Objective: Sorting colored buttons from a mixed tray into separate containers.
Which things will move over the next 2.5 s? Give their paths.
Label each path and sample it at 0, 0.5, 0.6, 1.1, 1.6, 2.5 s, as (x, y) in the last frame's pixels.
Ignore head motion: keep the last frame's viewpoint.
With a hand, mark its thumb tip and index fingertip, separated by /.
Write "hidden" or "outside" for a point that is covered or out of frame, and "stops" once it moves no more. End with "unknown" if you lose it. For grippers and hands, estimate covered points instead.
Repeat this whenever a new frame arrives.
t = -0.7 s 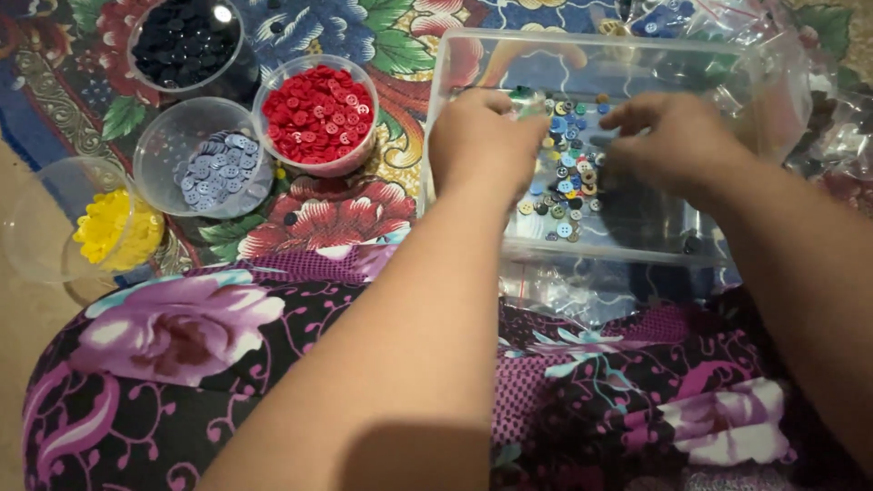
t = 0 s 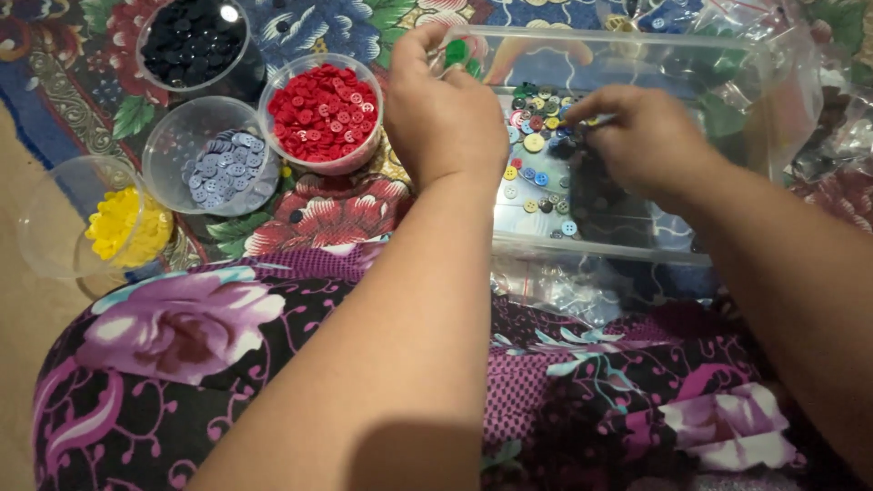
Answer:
bunch of green buttons: (461, 57) (461, 79) (460, 77) (461, 85) (467, 95) (440, 96)
pile of mixed colored buttons: (543, 147) (570, 115) (567, 121) (582, 121) (582, 121) (572, 119)
left hand: (451, 80)/(443, 32) (454, 105)/(448, 68) (454, 103)/(445, 69) (458, 110)/(448, 79) (464, 121)/(452, 89) (441, 117)/(428, 93)
right hand: (589, 149)/(562, 126) (520, 185)/(500, 149) (537, 174)/(517, 134) (507, 232)/(479, 219) (498, 232)/(483, 207) (528, 181)/(526, 113)

